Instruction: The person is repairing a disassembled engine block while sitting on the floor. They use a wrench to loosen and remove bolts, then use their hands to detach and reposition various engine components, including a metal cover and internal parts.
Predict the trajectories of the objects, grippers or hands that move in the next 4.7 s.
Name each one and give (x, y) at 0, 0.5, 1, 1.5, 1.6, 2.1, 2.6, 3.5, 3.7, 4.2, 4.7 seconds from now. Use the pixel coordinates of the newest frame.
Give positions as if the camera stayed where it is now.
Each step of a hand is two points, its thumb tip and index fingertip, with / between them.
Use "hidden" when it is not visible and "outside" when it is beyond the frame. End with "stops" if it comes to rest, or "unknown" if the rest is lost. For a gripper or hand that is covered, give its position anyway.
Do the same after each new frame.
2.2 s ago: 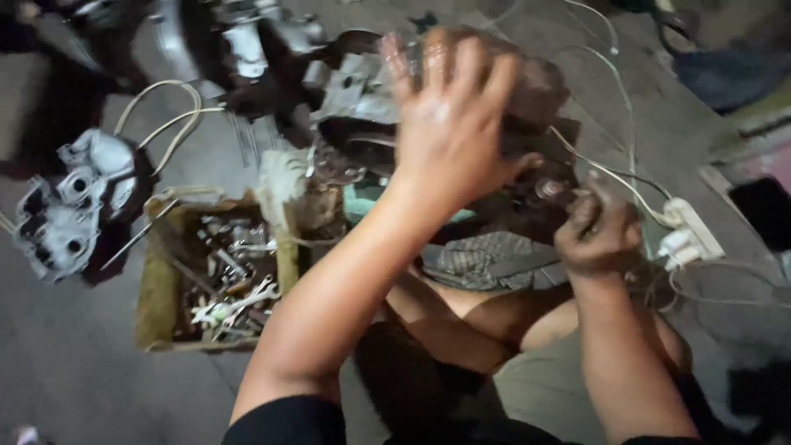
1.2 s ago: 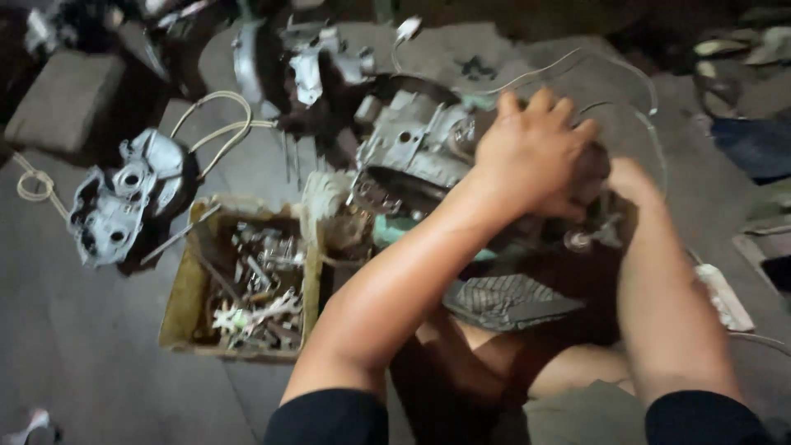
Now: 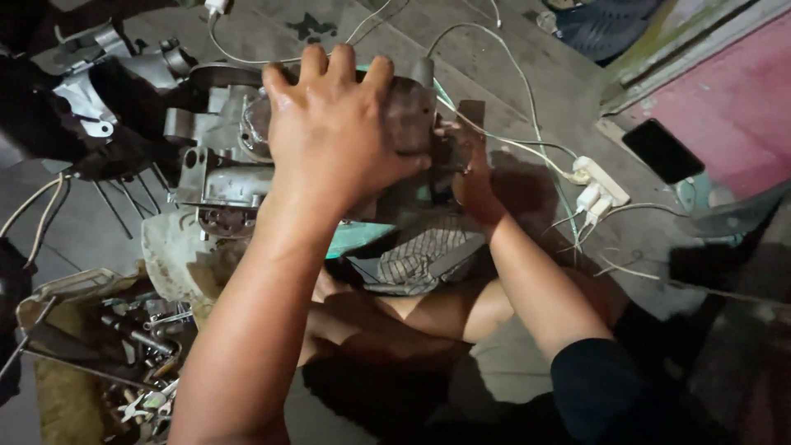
engine block with rusty cover: (303, 155) (306, 156) (315, 147) (316, 124) (315, 125) (321, 136) (306, 138) (304, 145) (303, 140) (303, 126) (303, 137)
small steel wrench: (449, 129) (473, 135) hidden hidden hidden hidden hidden (484, 205) (498, 174) hidden hidden
blue WD-40 spray can: (453, 187) (453, 187) (477, 159) (503, 90) stops
left hand: (413, 155)/(372, 72) (417, 155)/(379, 78) (415, 156)/(379, 75) (423, 145)/(381, 56) (412, 144)/(377, 58) (408, 151)/(377, 72) (415, 153)/(380, 69) (406, 149)/(373, 75) (404, 153)/(376, 70) (403, 152)/(375, 51) (405, 154)/(378, 58)
right hand: (457, 152)/(441, 134) (471, 151)/(478, 118) (472, 158)/(480, 148) (499, 91)/(536, 55) (499, 90)/(552, 55) (431, 172)/(436, 117) (456, 171)/(450, 158) (491, 225)/(499, 205) (514, 169)/(516, 147) (440, 119)/(434, 118) (444, 231)/(438, 224)

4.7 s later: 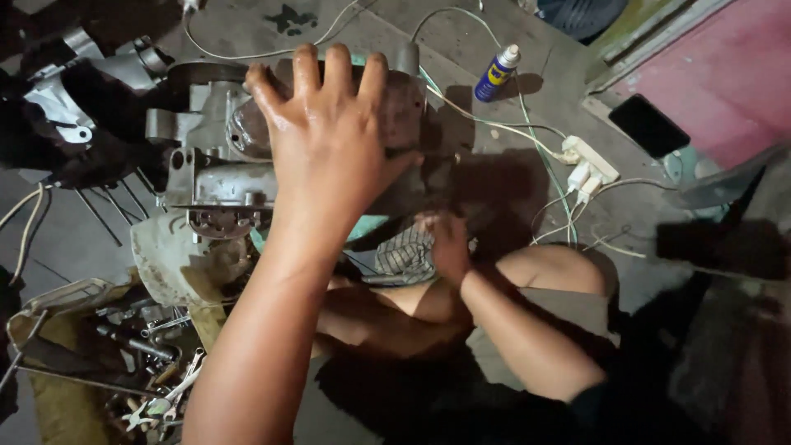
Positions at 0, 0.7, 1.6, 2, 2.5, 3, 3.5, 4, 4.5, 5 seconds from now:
engine block with rusty cover: (290, 142) (297, 153) (315, 149) (315, 153) (312, 148) (311, 148) (310, 146) (316, 149) (301, 150) (298, 148)
small steel wrench: hidden (491, 199) (484, 208) (480, 212) (466, 127) (482, 204) (484, 202) (485, 201) (459, 118) (462, 203)
left hand: (399, 151)/(363, 53) (407, 152)/(370, 68) (418, 151)/(386, 61) (414, 152)/(379, 69) (412, 153)/(376, 60) (412, 155)/(377, 63) (406, 154)/(376, 60) (411, 152)/(375, 75) (408, 154)/(367, 68) (401, 152)/(365, 67)
right hand: (443, 221)/(437, 214) (499, 216)/(505, 184) (454, 170)/(448, 166) (468, 255)/(496, 217) (462, 89)/(454, 96) (471, 250)/(490, 214) (446, 111)/(445, 113) (482, 237)/(480, 234) (443, 80)/(443, 78) (451, 246)/(461, 227)

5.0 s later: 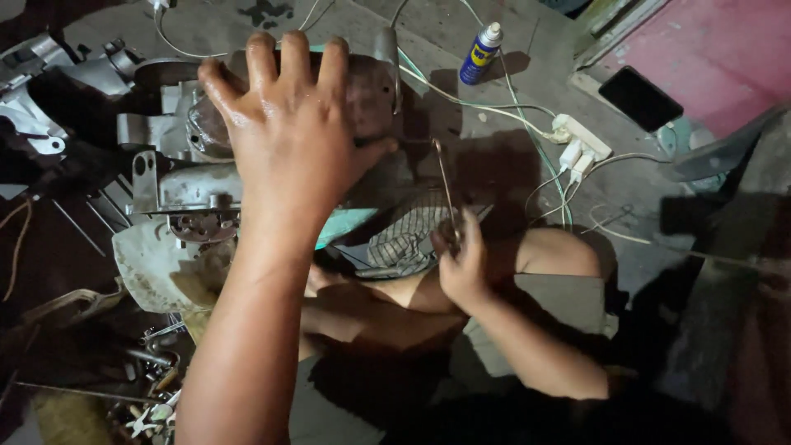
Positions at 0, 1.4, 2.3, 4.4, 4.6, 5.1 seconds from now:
small steel wrench: (446, 189) (496, 98) (438, 171) (446, 184) (471, 202) (456, 88)
left hand: (371, 138)/(323, 49) (375, 130)/(328, 29) (385, 125)/(336, 17) (379, 135)/(330, 44) (379, 135)/(333, 45) (379, 135)/(340, 47)
right hand: (437, 233)/(446, 214) (488, 86)/(493, 88) (433, 209)/(423, 222) (453, 215)/(445, 226) (462, 223)/(459, 224) (453, 22)/(459, 12)

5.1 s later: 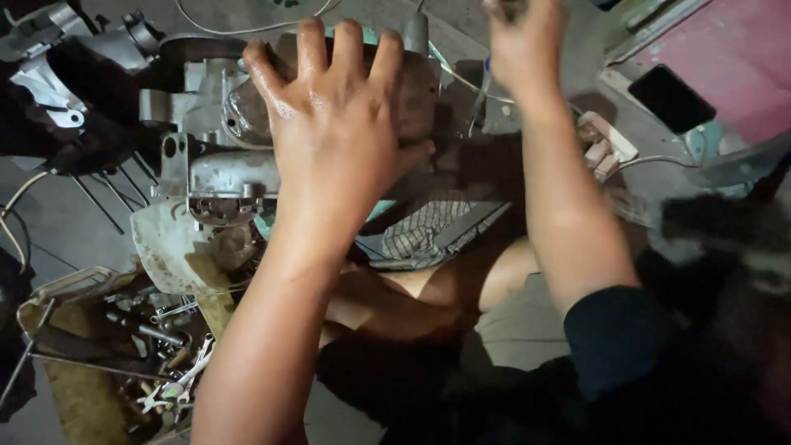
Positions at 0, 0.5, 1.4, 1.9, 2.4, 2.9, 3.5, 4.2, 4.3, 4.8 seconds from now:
engine block with rusty cover: (290, 126) (286, 132) (284, 131) (288, 135) (298, 128) (301, 121) (299, 123) (304, 119) (304, 119) (311, 116)
small steel wrench: (484, 84) (453, 118) (427, 212) (458, 222) (503, 235) (505, 252) hidden hidden hidden hidden
small metal nut: hidden hidden hidden hidden (535, 194) (551, 203) (480, 140) (467, 139) stops
left hand: (409, 131)/(378, 34) (406, 129)/(370, 36) (410, 117)/(382, 26) (417, 130)/(380, 16) (407, 134)/(375, 27) (404, 136)/(371, 26) (406, 135)/(376, 38) (411, 122)/(381, 8) (399, 111)/(380, 15) (412, 133)/(385, 11)
right hand: (488, 13)/(496, 2) (443, 98)/(436, 97) (364, 206)/(370, 194) (382, 232)/(391, 228) (542, 196)/(534, 187) (550, 218)/(544, 196) (489, 162)/(484, 137) (477, 155)/(487, 146) (473, 158)/(486, 146) (475, 161)/(494, 150)

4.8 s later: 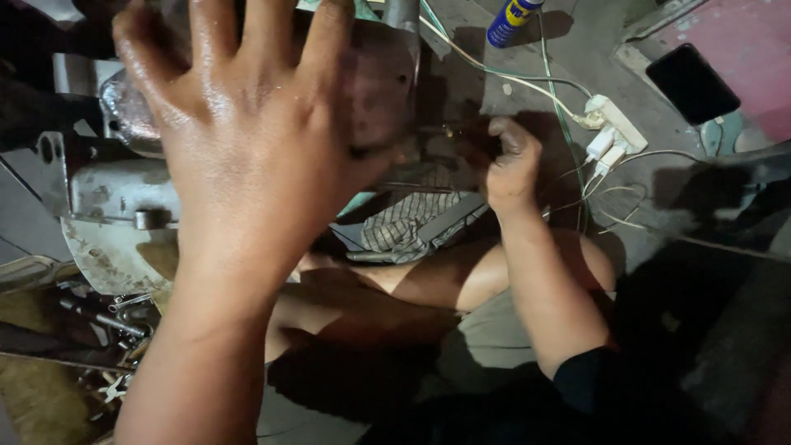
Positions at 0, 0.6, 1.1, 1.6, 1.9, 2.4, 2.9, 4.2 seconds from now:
engine block with rusty cover: (229, 111) (262, 106) (266, 113) (233, 124) (222, 120) (224, 123) (225, 125) (235, 124)
small steel wrench: hidden hidden hidden (537, 172) (495, 165) (491, 161) (494, 71) (458, 87)
left hand: (374, 130)/outside (381, 143)/outside (387, 145)/outside (376, 134)/outside (382, 137)/outside (383, 133)/outside (392, 142)/outside (373, 131)/outside
right hand: (464, 149)/(486, 138) (460, 137)/(461, 138) (522, 106)/(503, 116) (622, 221)/(616, 218) (574, 225)/(538, 209) (568, 206)/(533, 196) outside (436, 49)/(432, 46)

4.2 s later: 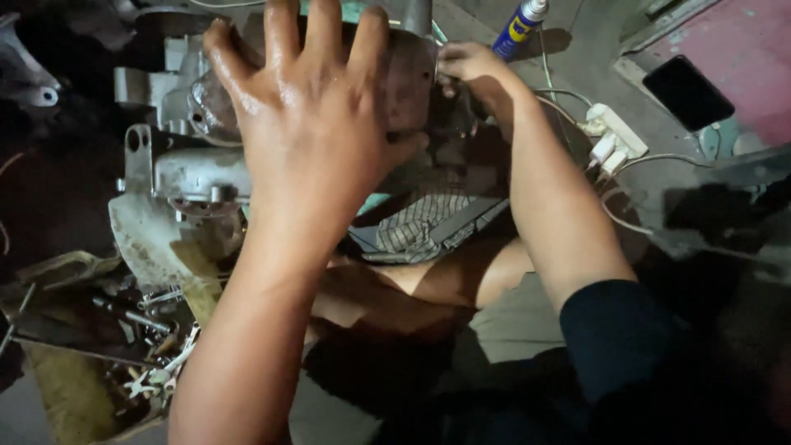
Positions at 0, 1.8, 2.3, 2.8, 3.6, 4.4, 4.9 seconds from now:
engine block with rusty cover: (282, 117) (326, 104) stops
small steel wrench: (460, 101) hidden hidden hidden (433, 275) (404, 216) (462, 145)
T-handle socket wrench: hidden hidden hidden (225, 345) (472, 306) (543, 235) (598, 117)
right hand: (440, 68)/(436, 65) (445, 139)/(450, 104) (463, 121)/(461, 120) (462, 121)/(458, 109) (453, 282)/(457, 300) (652, 152)/(647, 165) (727, 104)/(705, 114)

